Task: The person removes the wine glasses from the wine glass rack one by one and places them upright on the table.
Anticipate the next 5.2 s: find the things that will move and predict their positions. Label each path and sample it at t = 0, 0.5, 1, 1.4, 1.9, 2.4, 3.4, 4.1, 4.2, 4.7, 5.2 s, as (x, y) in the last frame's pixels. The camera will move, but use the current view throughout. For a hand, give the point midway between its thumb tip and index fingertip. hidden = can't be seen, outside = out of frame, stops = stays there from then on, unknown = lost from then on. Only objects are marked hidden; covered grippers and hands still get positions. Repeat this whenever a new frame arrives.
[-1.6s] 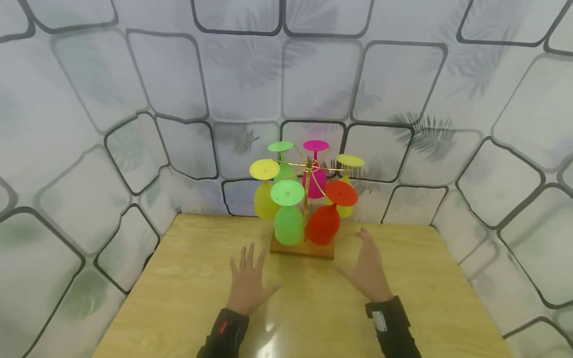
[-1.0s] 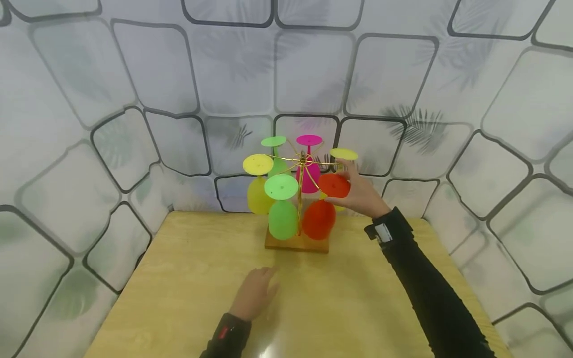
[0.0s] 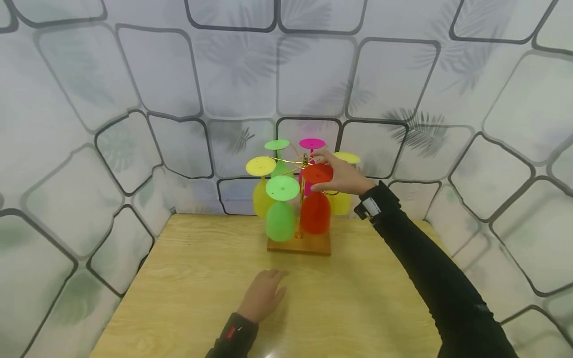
red plastic wine glass: (316, 205) (332, 197) (370, 217) (387, 235) (413, 251) (400, 237) (362, 253) (266, 262) (244, 257) (197, 226) (201, 220)
left hand: (287, 280) (288, 284) (291, 288) (295, 289) (297, 290) (297, 292) (357, 241) (270, 253) (248, 248) (197, 220) (199, 215)
right hand: (312, 171) (334, 164) (369, 184) (389, 209) (416, 231) (438, 246) unknown

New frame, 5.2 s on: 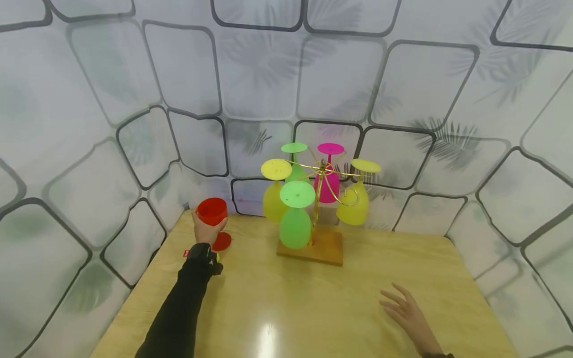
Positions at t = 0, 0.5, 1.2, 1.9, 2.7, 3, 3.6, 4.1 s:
yellow plastic wine glass: (355, 197) (355, 197) (355, 197) (355, 197) (359, 196) (359, 197) (346, 190) (368, 192)
left hand: (212, 212) (257, 249) (303, 279) (316, 293) (314, 298) (314, 298) (312, 301) (311, 307)
right hand: (390, 294) (389, 287) (388, 203) (351, 157) (356, 165) (356, 164) (342, 158) (361, 160)

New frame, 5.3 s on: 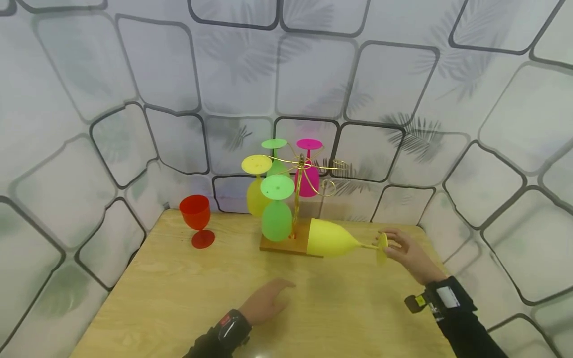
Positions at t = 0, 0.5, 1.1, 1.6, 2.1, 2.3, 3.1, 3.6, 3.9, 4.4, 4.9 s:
yellow plastic wine glass: (340, 241) (335, 260) (319, 269) (307, 274) (310, 290) (308, 293) (379, 236) (387, 226) (386, 227) (387, 226) (376, 237)
left hand: (291, 292) (292, 288) (313, 261) (308, 271) (314, 285) (315, 289) (290, 300) (285, 302) (289, 306) (299, 311) (292, 309)
right hand: (379, 239) (357, 273) (340, 283) (331, 270) (306, 281) (302, 284) (375, 223) (385, 213) (385, 213) (385, 213) (377, 174)

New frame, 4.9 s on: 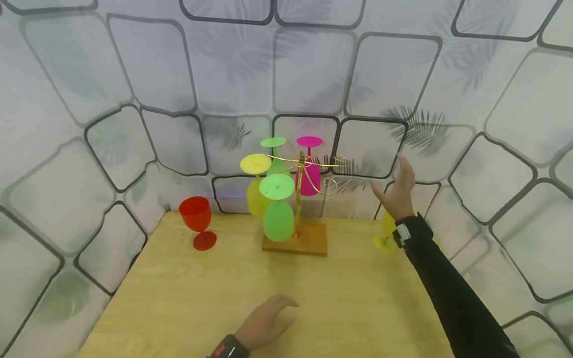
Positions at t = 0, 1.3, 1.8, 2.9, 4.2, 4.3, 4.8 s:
green plastic wine glass: (278, 212) (271, 206) (289, 201) (364, 271) (364, 251) (355, 255) (349, 285)
left hand: (296, 311) (287, 306) (286, 305) (295, 310) (346, 248) (348, 249) (349, 281)
right hand: (379, 170) (264, 171) (284, 166) (368, 246) (374, 284) (368, 286) (354, 278)

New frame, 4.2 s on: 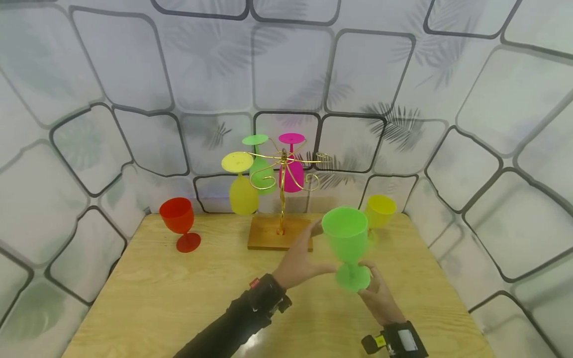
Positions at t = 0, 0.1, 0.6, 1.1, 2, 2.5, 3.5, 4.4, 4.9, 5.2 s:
green plastic wine glass: (347, 245) (339, 249) (333, 279) (337, 284) (411, 223) (401, 219) stops
left hand: (330, 243) (331, 244) (333, 275) (322, 288) (295, 302) (292, 304) (268, 285) (243, 157) (243, 143) (241, 143)
right hand: (357, 277) (352, 279) (338, 271) (344, 273) (417, 208) (405, 207) (393, 211) (287, 300) stops

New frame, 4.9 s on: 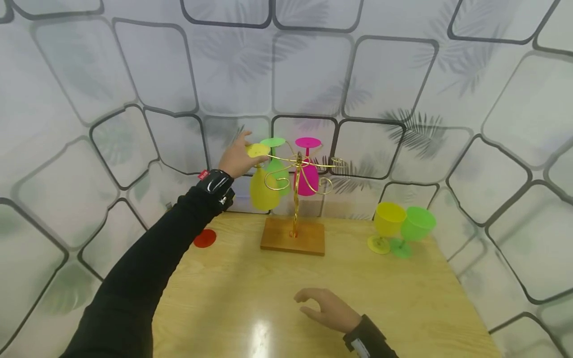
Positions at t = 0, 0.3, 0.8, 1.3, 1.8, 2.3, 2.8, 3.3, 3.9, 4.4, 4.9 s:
yellow plastic wine glass: (263, 182) (258, 183) (264, 184) (253, 189) (237, 236) (289, 255) (313, 232) (317, 248) (299, 265) (234, 218) (229, 215)
left hand: (260, 145) (258, 145) (268, 147) (258, 155) (254, 208) (271, 242) (280, 266) (292, 265) (300, 254) (237, 210) (228, 206)
right hand: (297, 304) (298, 303) (298, 303) (297, 306) (305, 301) (339, 281) (339, 249) (321, 245) (303, 259) (315, 266) (319, 269)

